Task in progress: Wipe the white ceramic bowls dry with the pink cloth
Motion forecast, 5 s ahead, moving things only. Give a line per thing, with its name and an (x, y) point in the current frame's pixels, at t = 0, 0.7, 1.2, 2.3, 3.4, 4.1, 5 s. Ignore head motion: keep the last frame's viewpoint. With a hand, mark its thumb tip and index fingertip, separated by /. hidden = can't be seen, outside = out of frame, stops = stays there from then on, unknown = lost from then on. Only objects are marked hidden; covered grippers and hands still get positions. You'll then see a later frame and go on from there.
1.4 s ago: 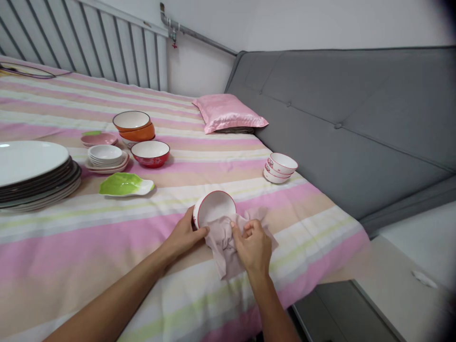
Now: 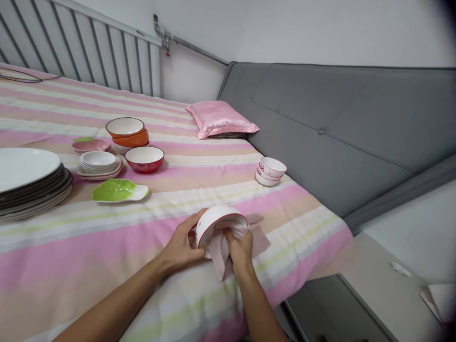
white ceramic bowl with red rim and base: (220, 224) (222, 245) (220, 236) (213, 227) (206, 215) (210, 222) (214, 228)
pink cloth: (224, 243) (243, 225) (239, 217) (228, 232) (229, 230) (225, 234) (249, 227)
left hand: (206, 246)/(214, 210) (213, 258)/(223, 224) (203, 254)/(220, 216) (195, 229)/(199, 211) (203, 239)/(211, 240) (206, 228)/(215, 225) (204, 224)/(213, 221)
right hand: (226, 227)/(226, 222) (238, 233)/(232, 232) (236, 230)/(230, 218) (228, 232)/(234, 212) (227, 225)/(240, 211) (226, 230)/(226, 225) (262, 218)/(253, 214)

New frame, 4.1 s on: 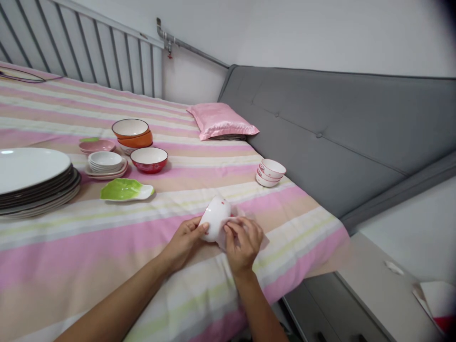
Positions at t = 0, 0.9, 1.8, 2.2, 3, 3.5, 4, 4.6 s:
white ceramic bowl with red rim and base: (215, 219) (219, 225) (216, 233) (221, 236) (219, 236) (224, 232) (211, 223) (206, 220)
pink cloth: (229, 231) (251, 225) (227, 222) (238, 223) (230, 221) (242, 234) (238, 231) (233, 228)
left hand: (212, 224)/(220, 223) (210, 220)/(218, 218) (219, 232)/(225, 225) (220, 232)/(229, 231) (218, 233)/(226, 233) (221, 236)/(230, 238) (201, 212)/(209, 207) (191, 209)/(202, 204)
right hand: (230, 227)/(230, 222) (264, 217)/(255, 212) (210, 242)/(203, 222) (229, 225)/(221, 209) (219, 229)/(209, 215) (243, 211)/(231, 204) unknown

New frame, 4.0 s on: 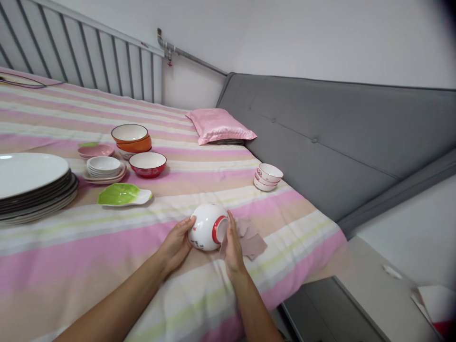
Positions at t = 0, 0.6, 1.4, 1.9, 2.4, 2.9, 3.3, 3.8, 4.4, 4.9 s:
white ceramic bowl with red rim and base: (209, 228) (204, 225) (212, 230) (224, 242) (221, 244) (219, 246) (234, 241) (220, 243) (224, 239) (225, 239)
pink cloth: (236, 236) (231, 233) (234, 226) (242, 234) (235, 226) (238, 225) (239, 220) (251, 235) (247, 228) (245, 223)
left hand: (200, 217)/(207, 212) (189, 214)/(200, 209) (211, 228)/(221, 223) (220, 246)/(229, 253) (214, 237)/(222, 245) (214, 237)/(218, 246) (224, 254)/(228, 250) (217, 245)/(219, 244) (223, 255)/(224, 236) (219, 246)/(215, 242)

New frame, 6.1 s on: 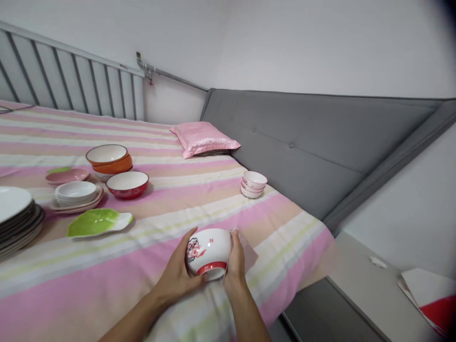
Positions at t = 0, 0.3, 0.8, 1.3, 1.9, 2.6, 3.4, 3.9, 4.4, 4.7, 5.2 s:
white ceramic bowl with red rim and base: (209, 253) (206, 252) (203, 257) (207, 257) (202, 253) (203, 255) (204, 259) (207, 258) (206, 256) (204, 261) (213, 257)
pink cloth: (235, 241) (232, 244) (234, 243) (235, 243) (222, 249) (224, 252) (218, 248) (221, 245) (227, 240) (221, 244) (222, 243)
left hand: (209, 271)/(197, 229) (205, 265)/(194, 227) (201, 272)/(195, 226) (212, 274)/(194, 226) (210, 265)/(196, 235) (210, 268)/(198, 235) (209, 274)/(203, 238) (216, 282)/(195, 234) (211, 269)/(196, 232) (206, 278)/(203, 235) (219, 282)/(200, 237)
right hand: (235, 229)/(224, 230) (232, 230)/(218, 230) (227, 233)/(213, 231) (225, 228)/(211, 233) (227, 241)/(227, 226) (220, 259)/(219, 232) (197, 253)/(206, 234) (209, 235)/(213, 240) (227, 229)/(215, 237) (206, 242)/(204, 239) (230, 230)/(222, 239)

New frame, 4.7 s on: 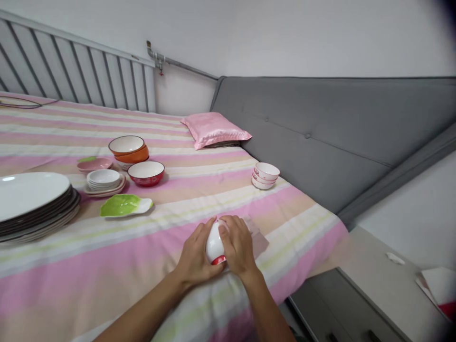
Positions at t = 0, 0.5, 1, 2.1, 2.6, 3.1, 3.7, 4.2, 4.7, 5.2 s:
pink cloth: (234, 227) (235, 227) (236, 226) (230, 238) (235, 241) (237, 241) (239, 239) (231, 246) (227, 242) (238, 243)
left hand: (220, 256)/(217, 218) (232, 260)/(213, 220) (223, 255)/(211, 217) (222, 257)/(222, 220) (218, 258)/(220, 224) (219, 261)/(222, 227) (225, 263)/(224, 228) (221, 263)/(214, 218) (227, 268)/(209, 213) (230, 268)/(221, 234)
right hand: (221, 224)/(218, 222) (243, 215)/(234, 223) (241, 217)/(228, 220) (237, 219)/(232, 202) (257, 211)/(248, 212) (260, 220)/(257, 218) (261, 212)/(262, 204) (226, 222)/(227, 235) (209, 233)/(212, 231) (236, 220)/(236, 224)

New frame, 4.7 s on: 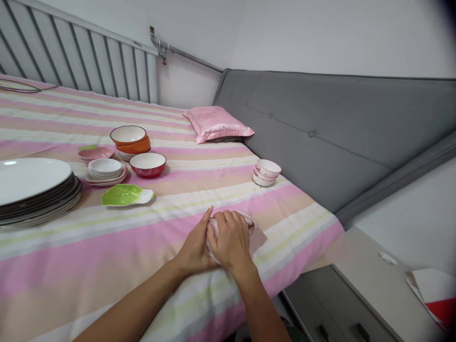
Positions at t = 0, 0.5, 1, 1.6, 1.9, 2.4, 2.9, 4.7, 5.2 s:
pink cloth: (228, 235) (238, 236) (237, 235) (224, 239) (228, 237) (239, 236) (225, 235) (236, 235) (235, 238)
left hand: (226, 260)/(211, 206) (229, 260)/(221, 227) (228, 252)/(221, 223) (219, 258)/(214, 205) (224, 252)/(211, 204) (225, 249)/(216, 214) (226, 256)/(215, 211) (233, 254)/(218, 219) (225, 247)/(214, 214)
right hand: (210, 225)/(213, 224) (238, 213)/(236, 218) (241, 212)/(238, 221) (216, 224)/(218, 222) (224, 217)/(225, 219) (239, 212)/(237, 222) (215, 223)/(217, 221) (232, 213)/(232, 216) (235, 211)/(233, 221)

